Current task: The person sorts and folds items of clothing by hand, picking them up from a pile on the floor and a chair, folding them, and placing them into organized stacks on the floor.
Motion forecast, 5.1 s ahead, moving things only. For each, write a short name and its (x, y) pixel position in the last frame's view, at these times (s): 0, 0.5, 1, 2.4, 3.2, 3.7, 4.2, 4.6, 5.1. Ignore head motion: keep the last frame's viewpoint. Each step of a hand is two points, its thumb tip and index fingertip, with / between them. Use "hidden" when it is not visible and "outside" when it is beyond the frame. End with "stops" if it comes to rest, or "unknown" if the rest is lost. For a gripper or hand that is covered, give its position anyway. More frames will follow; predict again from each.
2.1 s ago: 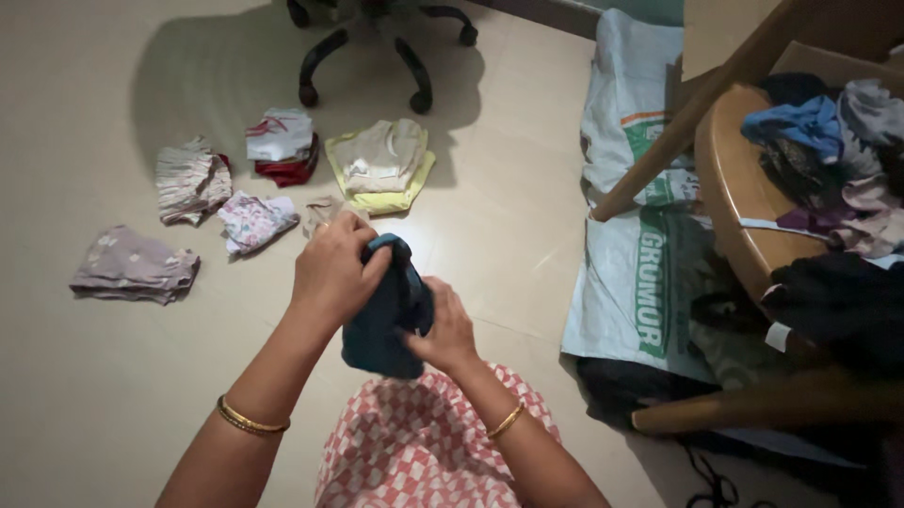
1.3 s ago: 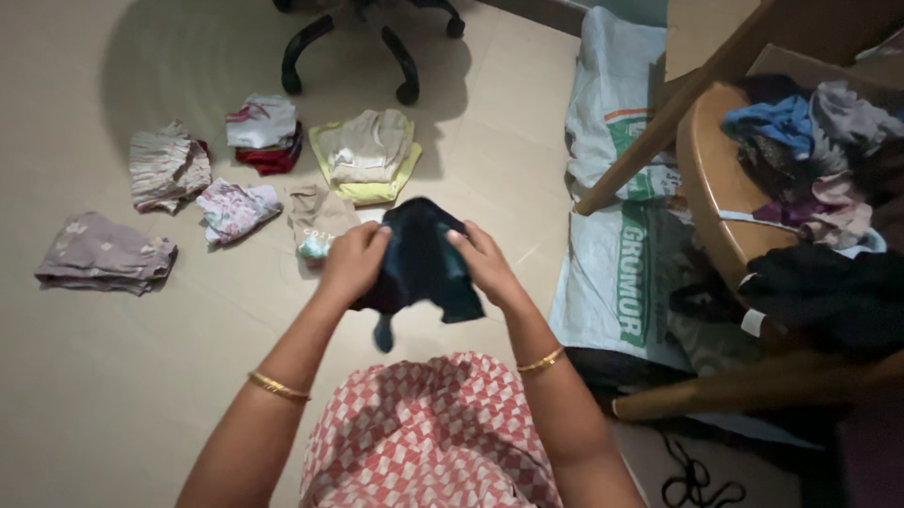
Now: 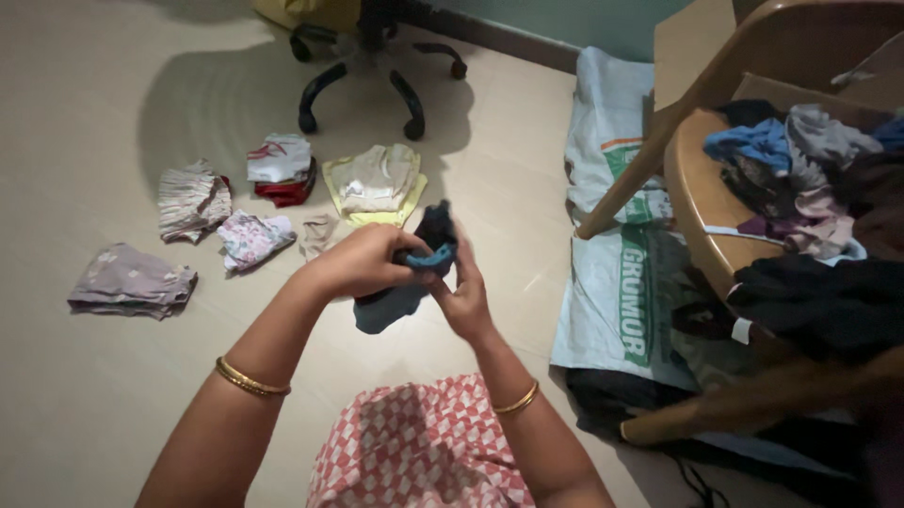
teal child's garment: (410, 278) (416, 276) (359, 312) (379, 203) (294, 168) (297, 182) stops
left hand: (419, 279)/(427, 257) (304, 243)/(299, 216) (309, 301)/(348, 267) (345, 339)/(294, 335) (371, 358)/(310, 369) (321, 343)/(278, 330) (525, 283)/(523, 248) (607, 284)/(611, 245) (518, 276)/(509, 242)
right hand: (424, 275)/(437, 234) (428, 238)/(421, 224) (368, 335)/(359, 308) (370, 203)/(373, 194) (304, 200)/(292, 167) (467, 316)/(455, 300) (681, 263)/(684, 245) outside outside

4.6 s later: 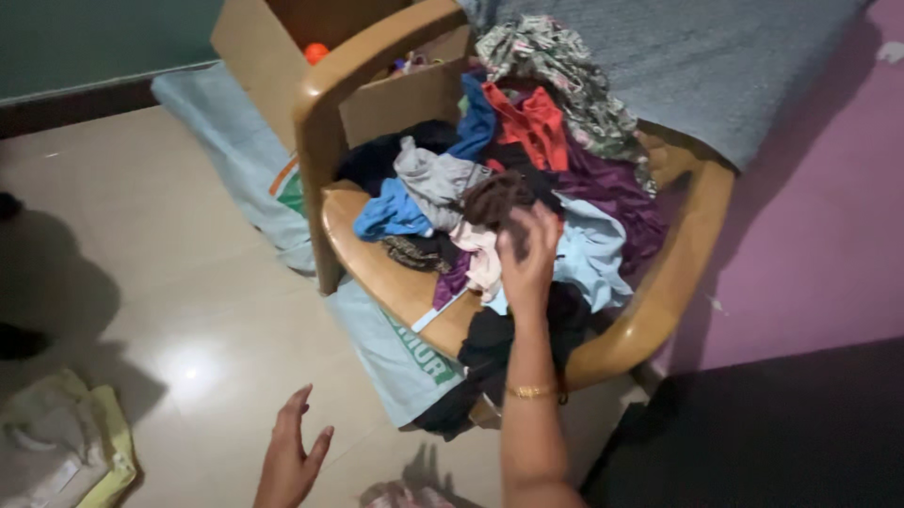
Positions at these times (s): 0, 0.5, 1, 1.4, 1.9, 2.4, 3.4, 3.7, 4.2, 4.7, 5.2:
red dress with black-and-white patterned skirt: (565, 82) (546, 83) (393, 204) (197, 360) (205, 447) (111, 473) outside outside (177, 325) (33, 251) outside
left hand: (329, 428)/(304, 386) (264, 442)/(228, 414) (248, 443)/(195, 414) (192, 452)/(79, 423) (155, 494)/(181, 471) outside outside (75, 463)/(105, 424) (205, 370)/(226, 350) (144, 307)/(180, 283) outside
right hand: (506, 233)/(519, 214) (572, 133)/(604, 96) unknown

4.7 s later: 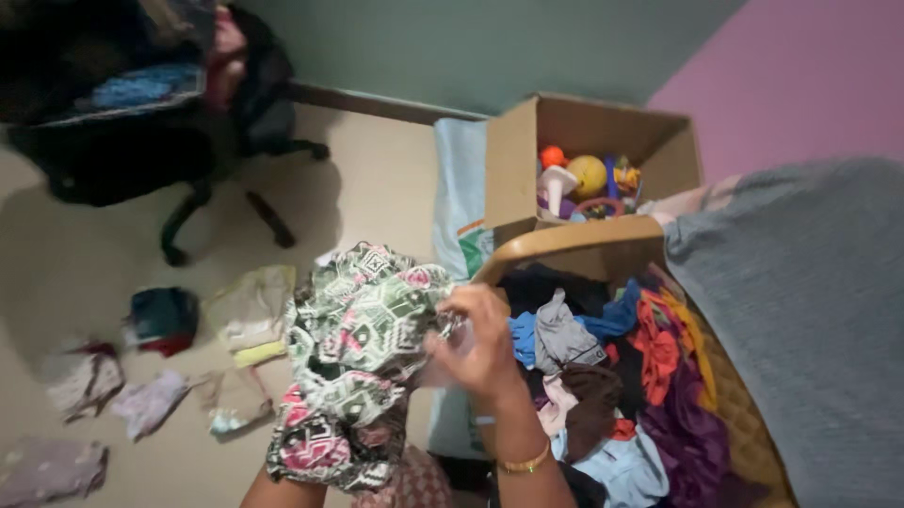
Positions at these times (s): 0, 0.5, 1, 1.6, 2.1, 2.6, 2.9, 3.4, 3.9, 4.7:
red dress with black-and-white patterned skirt: (360, 360) (328, 505) (245, 497) outside outside outside outside outside outside outside
left hand: (361, 333)/(382, 326) (238, 482)/(271, 462) (192, 495)/(199, 485) outside/(253, 488) outside/(155, 487) outside outside outside outside outside
right hand: (417, 349)/(429, 320) (559, 415)/(537, 408) outside (301, 430)/(284, 432) outside/(273, 479) (241, 476)/(191, 505) (259, 451)/(198, 476) (323, 470)/(282, 468) outside outside

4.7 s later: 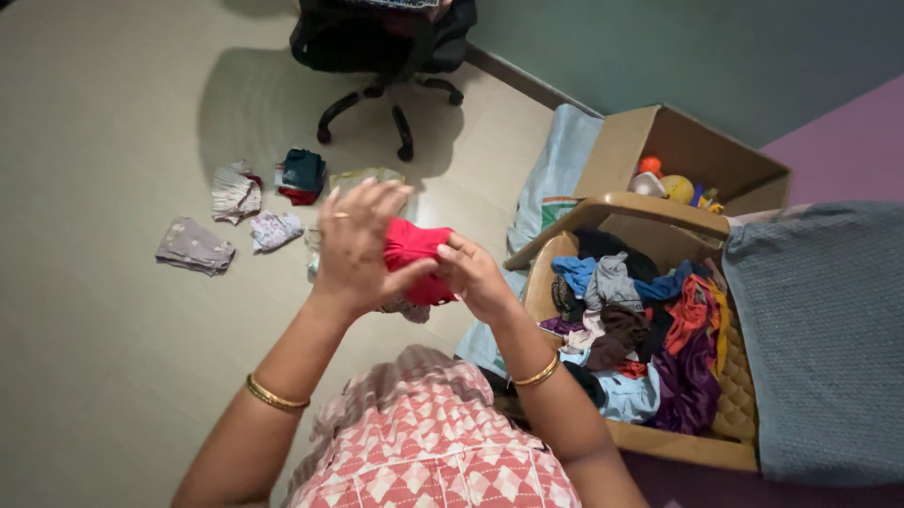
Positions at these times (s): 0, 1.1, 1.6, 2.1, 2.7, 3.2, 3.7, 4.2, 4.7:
red dress with black-and-white patterned skirt: (417, 265) (327, 275) (414, 274) (430, 266) (405, 277) (396, 263) (405, 261) (403, 252) (397, 275)
left hand: (422, 249)/(390, 209) (252, 214)/(237, 166) (401, 272)/(389, 243) (408, 229)/(424, 235) (415, 245)/(422, 254) (387, 216)/(405, 221) (393, 223)/(415, 225) (385, 222)/(404, 221) (377, 257)/(353, 210)
right hand: (445, 248)/(427, 242) (414, 222)/(408, 221) (426, 205)/(421, 219) (461, 177)/(455, 177) (453, 237)/(424, 222) (491, 218)/(486, 211) (445, 244)/(440, 219) (547, 196)/(548, 191) (460, 210)/(460, 198)

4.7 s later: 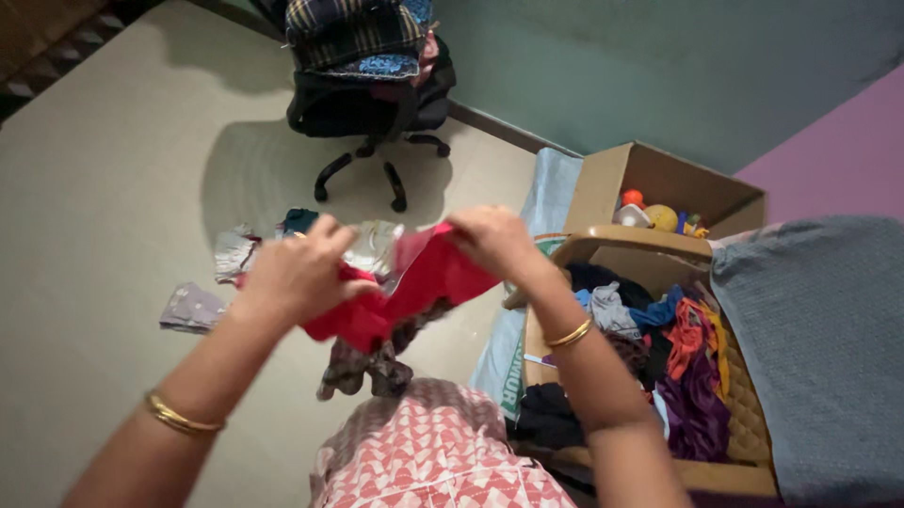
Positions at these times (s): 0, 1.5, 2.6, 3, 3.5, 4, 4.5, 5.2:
red dress with black-and-white patterned skirt: (393, 303) (429, 259) (423, 321) (377, 339) (379, 376) (376, 314) (383, 193) (369, 232)
left hand: (372, 287)/(349, 245) (378, 217)/(381, 193) (371, 326)/(402, 301) (380, 328)/(398, 322) (363, 365)/(372, 333) (301, 284)/(283, 264) (342, 345)/(327, 333) (355, 330)/(347, 313)
right hand: (448, 239)/(448, 228) (394, 158)/(407, 138) (424, 210)/(429, 187) (410, 345)/(373, 260) (393, 369)/(381, 348) (395, 292)/(390, 291) (372, 224)/(366, 199) (398, 324)/(397, 310)

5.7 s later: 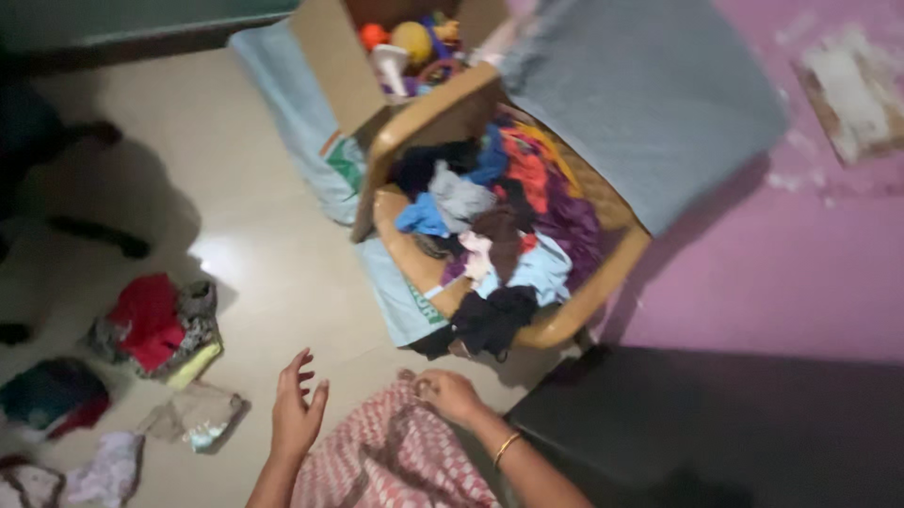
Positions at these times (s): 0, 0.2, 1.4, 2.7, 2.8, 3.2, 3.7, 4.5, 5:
purple satin dress: (571, 233) (571, 233) (593, 208) (391, 384) (366, 439) outside outside (345, 473) (377, 392)
left hand: (323, 383)/(305, 351) (389, 359)/(373, 327) (403, 351)/(376, 329) (298, 448)/(295, 409) outside/(251, 484) outside outside outside (276, 431)/(267, 415)
right hand: (425, 387)/(420, 382) (501, 347)/(497, 342) (644, 178)/(633, 178) (495, 175)/(479, 189) (462, 230)/(454, 232) (435, 376)/(425, 334) (429, 439)/(387, 373) (297, 407)/(269, 418) (351, 346)/(328, 359)

